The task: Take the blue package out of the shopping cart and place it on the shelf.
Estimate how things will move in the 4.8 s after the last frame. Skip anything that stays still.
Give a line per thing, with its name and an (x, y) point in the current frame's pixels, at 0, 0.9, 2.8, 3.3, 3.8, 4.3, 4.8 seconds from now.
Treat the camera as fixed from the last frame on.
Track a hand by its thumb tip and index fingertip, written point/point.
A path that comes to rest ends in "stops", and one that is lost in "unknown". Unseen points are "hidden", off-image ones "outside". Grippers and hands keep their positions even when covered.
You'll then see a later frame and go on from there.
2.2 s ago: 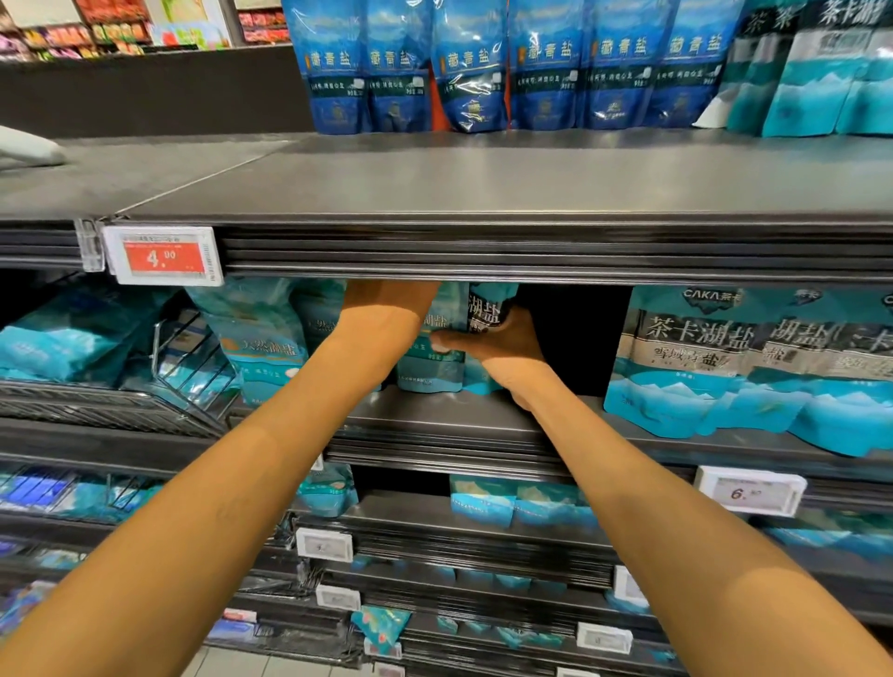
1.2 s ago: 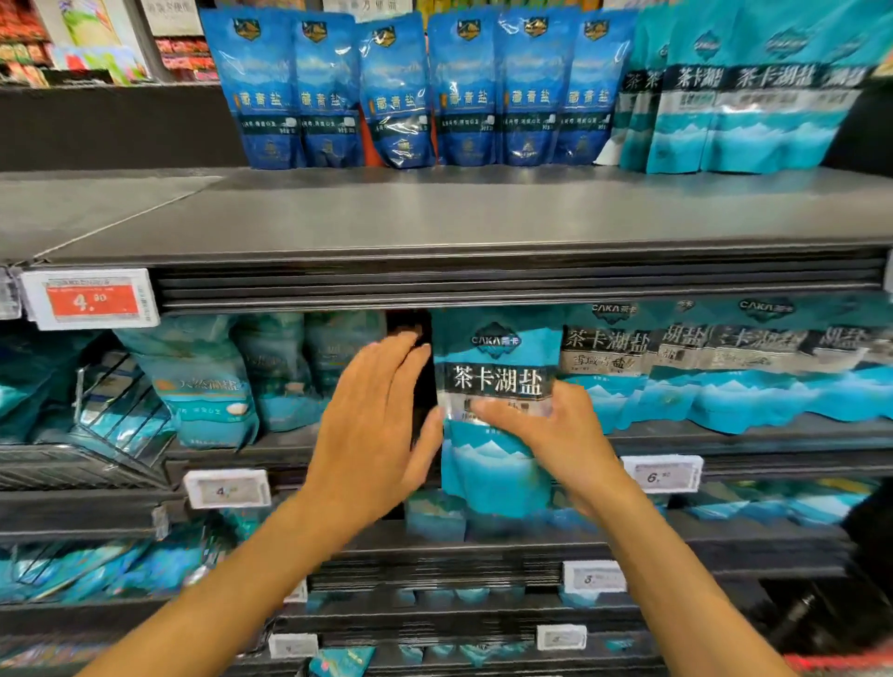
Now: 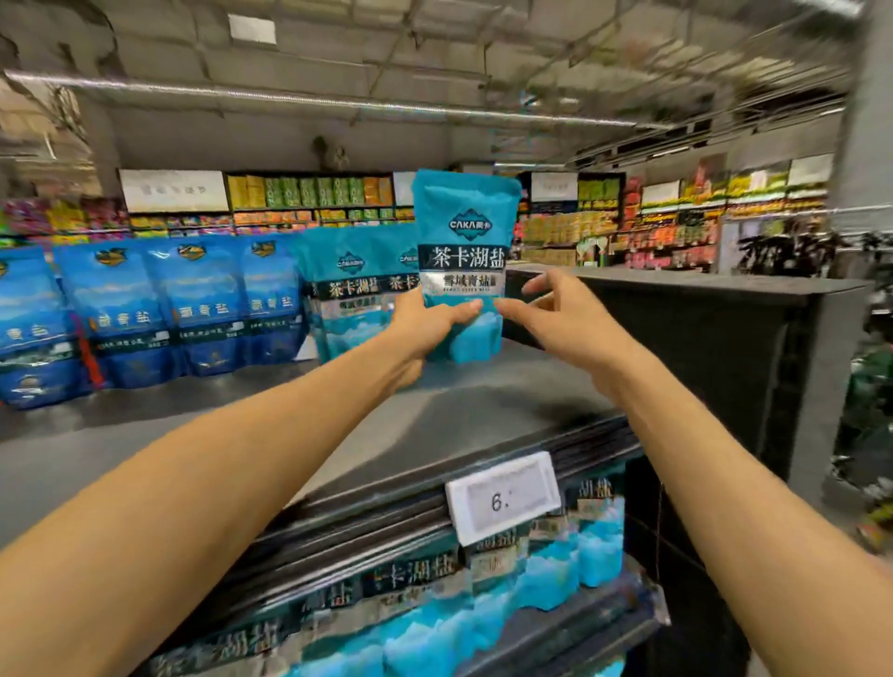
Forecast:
teal Caka salt pouch: (465, 265) (477, 280) hidden hidden hidden hidden (502, 381)
left hand: (480, 312)/(471, 296) (477, 318)/(465, 310) outside outside outside outside outside
right hand: (493, 302)/(517, 302) (531, 350)/(536, 360) unknown

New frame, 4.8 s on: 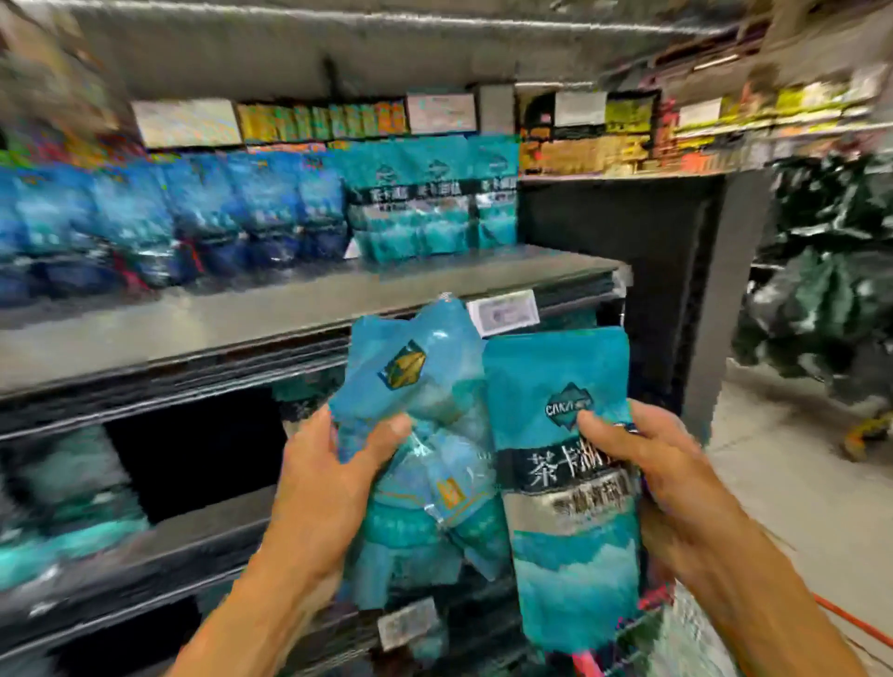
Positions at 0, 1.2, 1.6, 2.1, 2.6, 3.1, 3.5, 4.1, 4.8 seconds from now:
teal Caka salt pouch: (568, 482) (505, 194) (503, 194) (490, 196) stops
light teal lake salt pouch: (440, 433) (247, 207) (252, 217) (202, 242) (57, 573) (205, 477) (160, 464) (53, 465) (53, 465)
light teal lake salt pouch: (384, 510) (192, 257) (199, 267) (119, 301) outside outside outside (40, 602) (234, 439)
left hand: (413, 429)/(401, 394) (190, 191)/(182, 173) (196, 196)/(188, 177) (123, 214)/(117, 188) (22, 579)/(32, 558) outside outside (40, 541)/(73, 525) (35, 540)/(84, 534)
right hand: (573, 435)/(547, 412) (494, 211)/(508, 200) (495, 243)/(517, 231) (225, 221)/(245, 212) (87, 629)/(87, 595) (212, 476)/(229, 481) (148, 460)/(156, 446) outside/(48, 610) (233, 463)/(251, 474)

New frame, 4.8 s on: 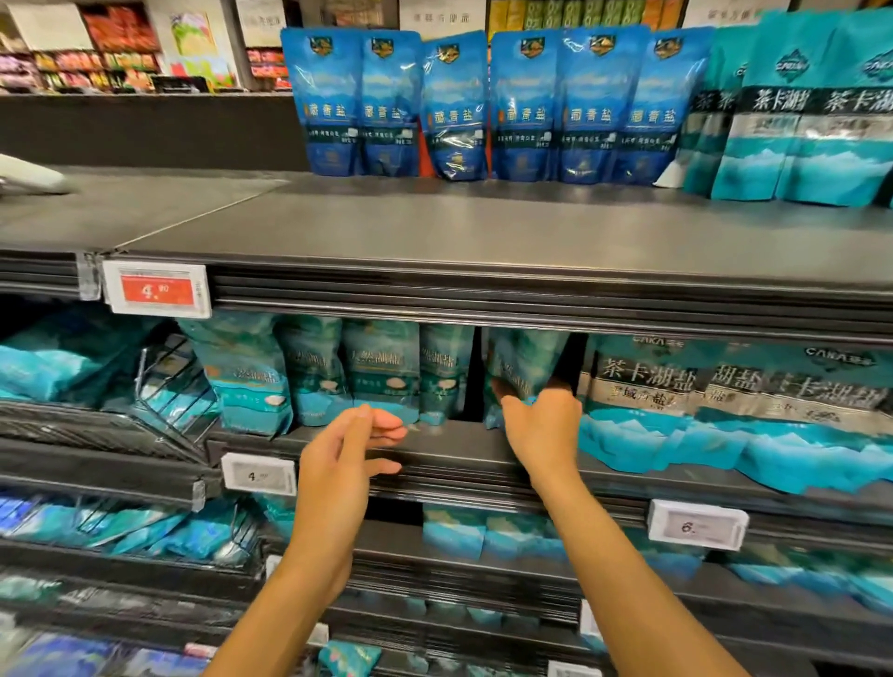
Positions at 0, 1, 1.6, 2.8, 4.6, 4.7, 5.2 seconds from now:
light teal lake salt pouch: (522, 370) (499, 375) stops
blue salt pouch: hidden hidden hidden outside hidden hidden (318, 103)
blue salt pouch: hidden hidden hidden outside hidden hidden (379, 88)
left hand: (363, 410)/(403, 423) (422, 465)/(445, 493) outside outside unknown
right hand: (501, 390)/(518, 410) (517, 465)/(552, 428) outside outside unknown

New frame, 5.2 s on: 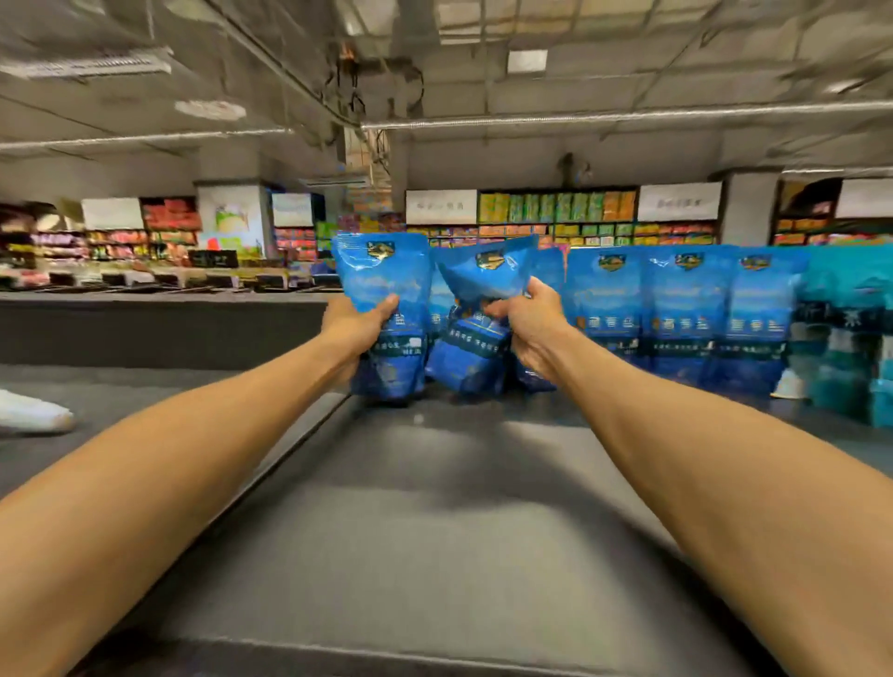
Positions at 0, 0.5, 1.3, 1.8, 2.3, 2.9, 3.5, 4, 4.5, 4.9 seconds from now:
blue salt pouch: (477, 315) (455, 322) (456, 321) (468, 319) (469, 319) (574, 316) stops
left hand: (396, 305)/(388, 299) (408, 371)/(387, 348) (431, 259)/(436, 263) (442, 236)/(449, 243) (455, 252)/(455, 237) outside unknown
right hand: (479, 319)/(486, 285) (451, 353)/(478, 350) (445, 375)/(476, 356) (449, 362)/(492, 353) (485, 365)/(520, 373) outside unknown

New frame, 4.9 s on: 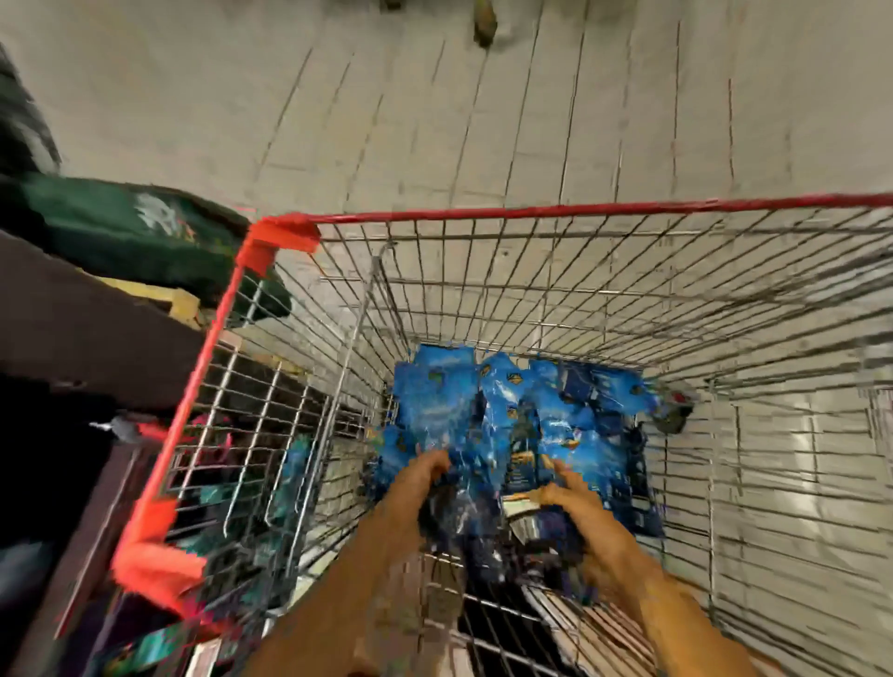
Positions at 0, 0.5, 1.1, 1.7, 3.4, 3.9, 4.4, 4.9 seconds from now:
blue salt pouch: (527, 489) outside hidden hidden hidden hidden hidden hidden
blue salt pouch: (593, 461) (593, 461) (593, 461) (593, 461) (593, 461) (593, 461) (577, 481) (572, 493)

